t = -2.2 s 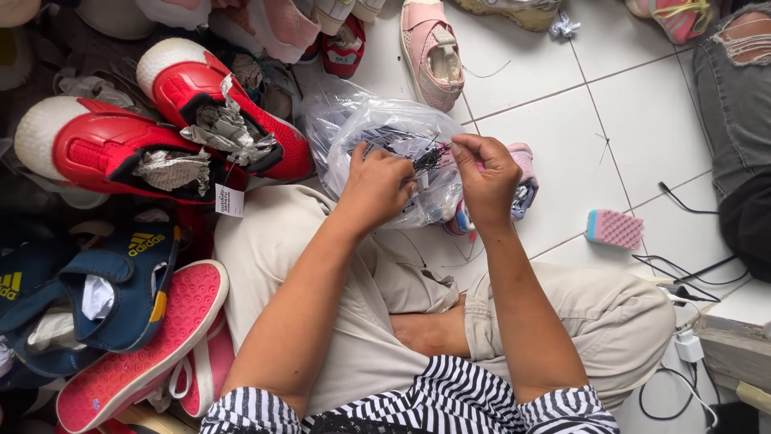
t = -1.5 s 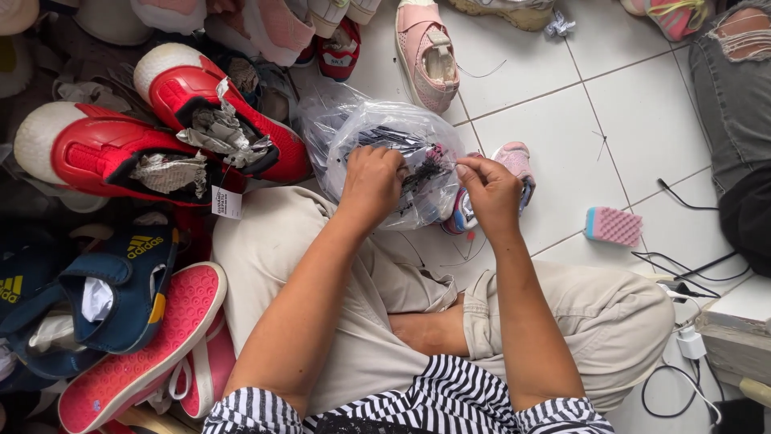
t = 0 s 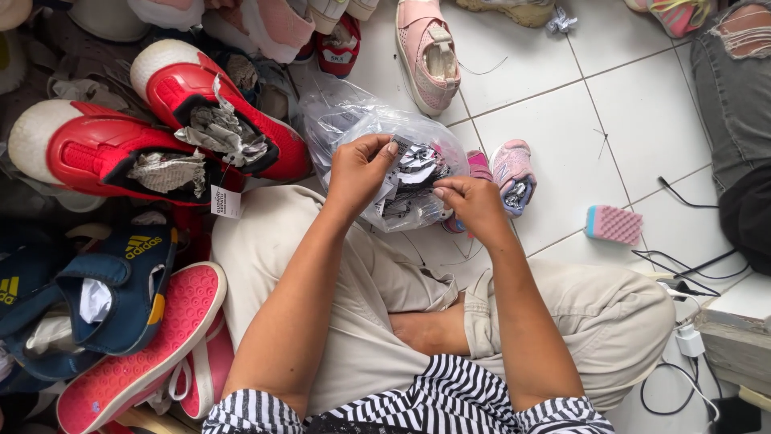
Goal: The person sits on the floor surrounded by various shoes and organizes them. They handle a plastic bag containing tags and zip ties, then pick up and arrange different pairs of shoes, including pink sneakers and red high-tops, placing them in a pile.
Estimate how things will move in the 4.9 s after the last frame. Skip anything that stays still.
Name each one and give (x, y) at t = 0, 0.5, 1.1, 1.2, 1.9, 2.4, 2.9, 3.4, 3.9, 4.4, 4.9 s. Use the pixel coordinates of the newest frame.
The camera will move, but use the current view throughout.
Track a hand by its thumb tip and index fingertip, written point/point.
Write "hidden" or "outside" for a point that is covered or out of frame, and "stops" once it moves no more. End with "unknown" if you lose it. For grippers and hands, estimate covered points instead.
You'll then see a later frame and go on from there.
small white paper tag: hidden hidden hidden hidden hidden hidden (424, 176) (400, 172) (399, 169) (399, 153) (396, 154)
left hand: (392, 145)/(397, 141) (407, 159)/(414, 154) (385, 140)/(391, 136) (404, 153)/(410, 152) (421, 180)/(421, 183) (404, 199)/(406, 194) (418, 170)/(420, 175) (385, 150)/(393, 153) (396, 150)/(405, 154) (392, 147)/(401, 149) (391, 149)/(399, 150)
right hand: (441, 190)/(436, 184) (412, 192)/(409, 184) (427, 184)/(423, 188) (418, 185)/(417, 187) (448, 182)/(448, 178) (467, 169)/(466, 167) (452, 174)/(450, 172) (505, 156)/(499, 159) (449, 167)/(451, 165) (441, 184)/(445, 182) (417, 196)/(415, 194)

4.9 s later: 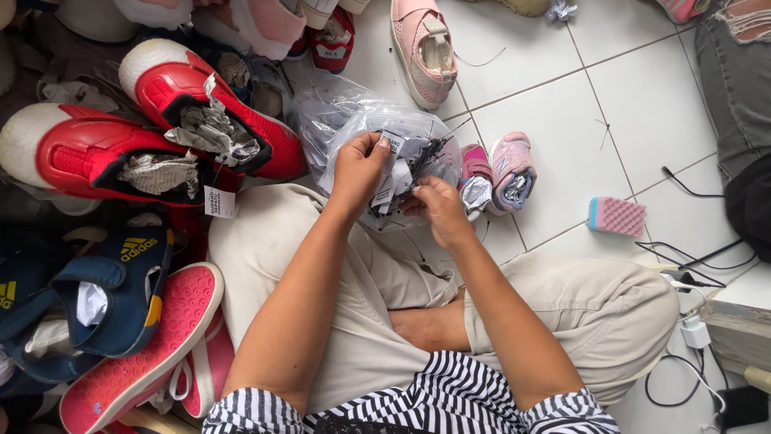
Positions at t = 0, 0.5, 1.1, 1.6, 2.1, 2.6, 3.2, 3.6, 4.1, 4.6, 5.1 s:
small white paper tag: (390, 147) (385, 141) (390, 159) (396, 155) (379, 145) (380, 138) (430, 184) (461, 213) (459, 216) (454, 214) (464, 230)
thin black loop tie: hidden hidden hidden hidden (456, 200) (462, 225) (473, 226) (454, 205) (459, 211) stops
left hand: (385, 142)/(394, 143) (378, 138)/(389, 138) (384, 138)/(392, 139) (394, 146)/(400, 147) (380, 137)/(388, 137) (373, 134)/(383, 132) (388, 155)/(390, 152) (465, 225)/(472, 227) (454, 214)/(456, 216) (453, 211)/(456, 215) (466, 225)/(469, 229)
right hand: (413, 189)/(411, 188) (436, 198)/(436, 202) (417, 215)/(415, 219) (426, 204)/(421, 206) (462, 190)/(458, 191) (466, 206)/(461, 203) (478, 211)/(469, 209) (467, 206)/(459, 191) (457, 236)/(451, 239) (479, 224)/(469, 221) (470, 216)/(459, 211)

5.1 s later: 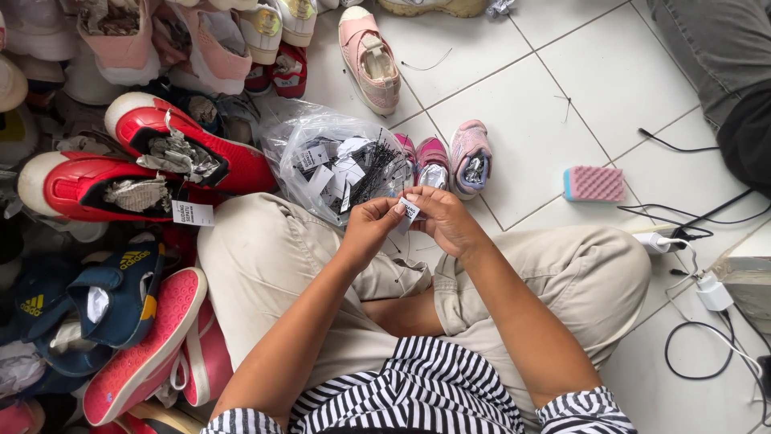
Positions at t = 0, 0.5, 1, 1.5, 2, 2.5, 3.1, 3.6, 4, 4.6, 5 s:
small white paper tag: (408, 210) (398, 212) (408, 219) (407, 222) (406, 222) (404, 215) (409, 220) (409, 225) (413, 230) (411, 234) (414, 241)
thin black loop tie: (404, 195) (438, 223) (414, 217) (412, 216) (408, 215) (407, 219) (412, 217) (410, 217) (412, 221) (414, 217) (424, 217)
left hand: (408, 205)/(413, 208) (392, 213)/(394, 200) (402, 219)/(406, 211) (404, 217)/(405, 215) (401, 215)/(401, 217) (396, 209)/(395, 210) (405, 218)/(406, 216) (407, 220)/(407, 220) (409, 222)/(407, 221) (410, 221)/(410, 223) (417, 231)/(423, 228)
right hand: (408, 196)/(402, 194) (445, 207)/(443, 202) (421, 216)/(420, 217) (419, 216)/(418, 221) (413, 213)/(412, 218) (413, 218)/(415, 212) (416, 220)/(416, 207) (417, 218)/(413, 216) (415, 221)/(414, 224) (418, 216)/(415, 222) (429, 201)/(426, 205)

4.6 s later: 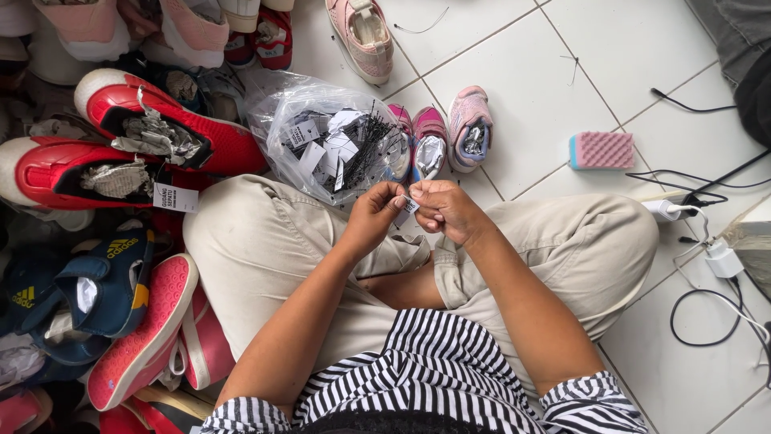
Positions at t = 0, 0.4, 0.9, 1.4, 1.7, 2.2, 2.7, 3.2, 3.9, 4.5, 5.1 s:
clear plastic bag of tags and ties: (333, 137) (333, 137) (333, 137) (333, 137) (333, 137) (333, 137) (328, 138) (327, 102) (320, 117) (316, 104) (316, 104)
small white paper tag: (406, 211) (409, 218) (389, 203) (392, 199) (389, 203) (454, 167) (515, 133) hidden hidden hidden (427, 142)
thin black loop tie: (408, 193) (418, 193) (404, 193) (398, 184) (392, 189) (405, 187) (502, 106) (465, 118) (450, 114) (435, 118) (428, 123)
left hand: (404, 198)/(404, 200) (412, 207)/(418, 204) (388, 184)/(394, 184) (390, 183)/(395, 185) (388, 181)/(393, 184) (404, 192)/(405, 191) (305, 61)/(311, 65) (306, 56)/(321, 27) (310, 89)/(321, 65) (429, 119)/(426, 118) (410, 114)/(425, 117)
right hand: (413, 192)/(410, 198) (423, 175)/(421, 180) (416, 190)/(412, 175) (409, 188)/(404, 182) (394, 200)/(391, 187) (411, 179)/(409, 178) (517, 116)/(507, 111) (478, 124)/(471, 122) (465, 115)/(455, 112) (445, 116)/(439, 116) (440, 115)/(435, 121)

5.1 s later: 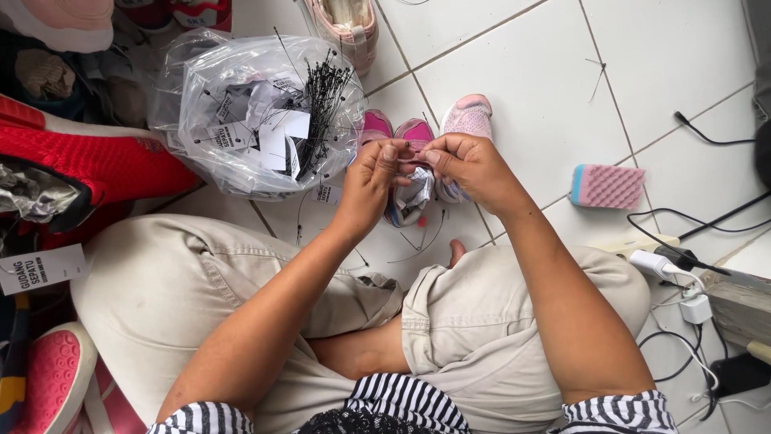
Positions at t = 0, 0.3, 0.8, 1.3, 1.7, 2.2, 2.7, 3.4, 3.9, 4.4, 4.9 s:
thin black loop tie: (412, 158) (432, 150) (430, 149) (423, 167) (424, 162) (422, 165) (429, 138) (428, 138) (425, 146) (425, 156) (422, 161)
magenta toddler sneaker: (375, 133) (375, 133) (375, 133) (375, 133) (375, 133) (375, 133) (375, 133) (375, 133) (375, 133) (374, 143) (371, 148)
left hand: (389, 145)/(408, 144) (437, 187)/(431, 186) (428, 183)/(431, 189) (414, 184)/(415, 188) (419, 167)/(422, 174) (416, 161)/(421, 171) (413, 176)/(404, 157) (411, 170)/(402, 161) (408, 166)/(400, 165) (411, 167)/(407, 165) (410, 172)/(410, 167)
right hand: (428, 152)/(420, 156) (431, 137)/(424, 138) (436, 132)/(428, 131) (427, 156)/(420, 153) (426, 161)/(421, 161) (424, 165)/(420, 163) (444, 134)/(439, 139) (440, 138)/(439, 143) (430, 141)/(432, 148) (431, 147)/(436, 155) (425, 156)/(421, 160)

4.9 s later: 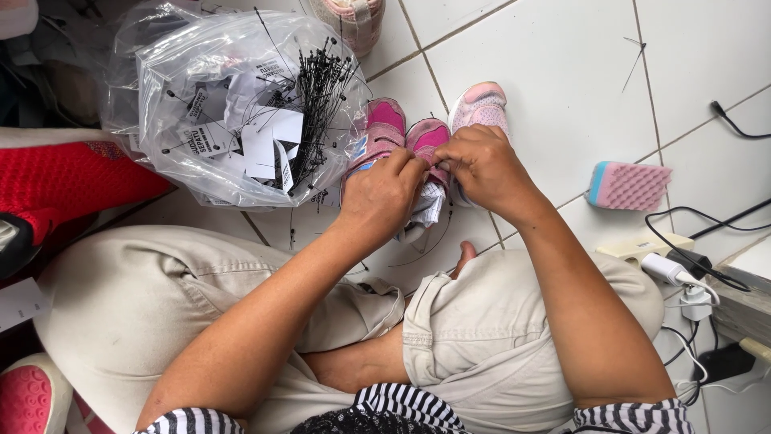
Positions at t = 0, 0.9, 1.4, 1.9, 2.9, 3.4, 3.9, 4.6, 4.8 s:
left hand: (420, 174)/(420, 168) (425, 180)/(426, 170) (429, 188)/(420, 183) (425, 190)/(423, 185) (424, 174)/(416, 172) (416, 159)/(424, 155) (420, 161)/(420, 143) stops
right hand: (437, 157)/(432, 160) (448, 169)/(434, 169) (441, 177)/(438, 183) (439, 175)/(448, 187) (441, 159)/(435, 157) (436, 155)/(432, 146) stops

